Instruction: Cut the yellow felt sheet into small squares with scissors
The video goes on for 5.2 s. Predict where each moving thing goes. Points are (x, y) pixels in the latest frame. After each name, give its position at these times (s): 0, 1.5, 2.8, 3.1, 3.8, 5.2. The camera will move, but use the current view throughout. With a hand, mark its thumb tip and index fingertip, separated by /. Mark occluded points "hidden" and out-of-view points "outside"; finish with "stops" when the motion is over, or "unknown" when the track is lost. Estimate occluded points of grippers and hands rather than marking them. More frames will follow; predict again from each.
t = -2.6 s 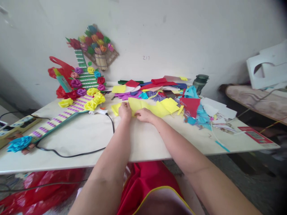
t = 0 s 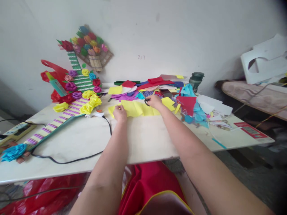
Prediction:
black-handled scissors: (147, 101) (155, 106) stops
long yellow felt strip: (146, 109) (151, 111) hidden (153, 112) stops
small yellow felt square: (112, 111) (116, 111) (119, 111) stops
left hand: (121, 106)/(123, 108) (126, 112)/(126, 112) (112, 115)/(104, 113) (113, 117)/(105, 112) (109, 116)/(106, 113) (104, 112)/(104, 112)
right hand: (148, 102)/(146, 101) (129, 115)/(129, 110) unknown

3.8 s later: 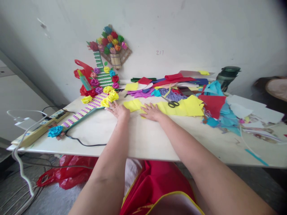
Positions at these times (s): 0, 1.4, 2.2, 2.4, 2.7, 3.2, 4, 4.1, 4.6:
yellow felt rectangle: (127, 105) (126, 106) (126, 104) (127, 99) (124, 93) (131, 97) (117, 90) (116, 89) (111, 87)
small yellow felt square: (135, 105) (135, 105) (135, 105) (135, 105) (135, 105) (135, 105) (135, 105) (135, 105) (128, 105)
left hand: (124, 109)/(122, 106) (120, 105)/(120, 105) (125, 107)/(124, 107) (121, 102)/(121, 102) (121, 93)/(121, 94) (125, 93)/(126, 94) (110, 87)/(112, 90) (108, 87)/(110, 90) (102, 85)/(104, 87)

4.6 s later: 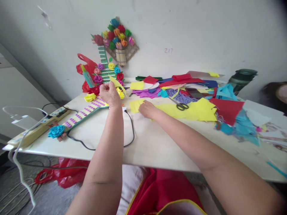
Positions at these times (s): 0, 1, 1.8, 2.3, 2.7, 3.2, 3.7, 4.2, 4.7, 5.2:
yellow felt rectangle: (118, 85) (114, 85) (131, 86) (142, 87) (154, 95) (160, 103) (159, 106) (157, 109) stops
right hand: (142, 111)/(141, 112) (133, 107)/(132, 110) (152, 109)/(149, 105) (147, 114)/(144, 109) (151, 108)/(149, 102) (167, 97)/(164, 97) unknown

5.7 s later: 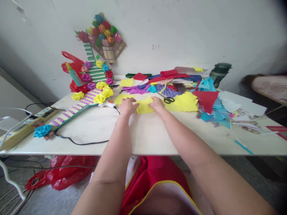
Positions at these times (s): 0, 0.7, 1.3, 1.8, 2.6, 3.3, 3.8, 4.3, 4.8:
left hand: (138, 104)/(136, 102) (138, 112)/(136, 106) (137, 113)/(136, 107) (136, 112)/(137, 107) (138, 112)/(136, 107) (141, 111)/(136, 108) (141, 111)/(137, 107) (141, 110)/(137, 108) (138, 112)/(136, 108)
right hand: (149, 105)/(150, 98) (150, 105)/(151, 97) (151, 105)/(151, 97) (151, 104)/(150, 96) (152, 105)/(148, 102) (151, 105)/(150, 104) (151, 104)/(149, 99) (139, 108)/(139, 104) (139, 109)/(139, 104)

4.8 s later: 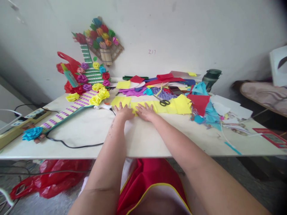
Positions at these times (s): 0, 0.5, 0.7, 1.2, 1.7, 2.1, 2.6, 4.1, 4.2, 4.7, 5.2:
left hand: (134, 114)/(133, 110) (130, 108)/(131, 104) (140, 100)/(140, 98) (146, 104)/(145, 104) (144, 104)/(142, 102) (147, 105)/(143, 105) (145, 104)/(143, 105) unknown
right hand: (136, 111)/(136, 106) (134, 113)/(136, 107) (135, 114)/(136, 106) (138, 116)/(136, 107) (139, 115)/(138, 104) (141, 116)/(142, 104) (142, 112)/(142, 104) (157, 103)/(154, 103) (158, 103)/(155, 102) (165, 102)/(164, 103) unknown

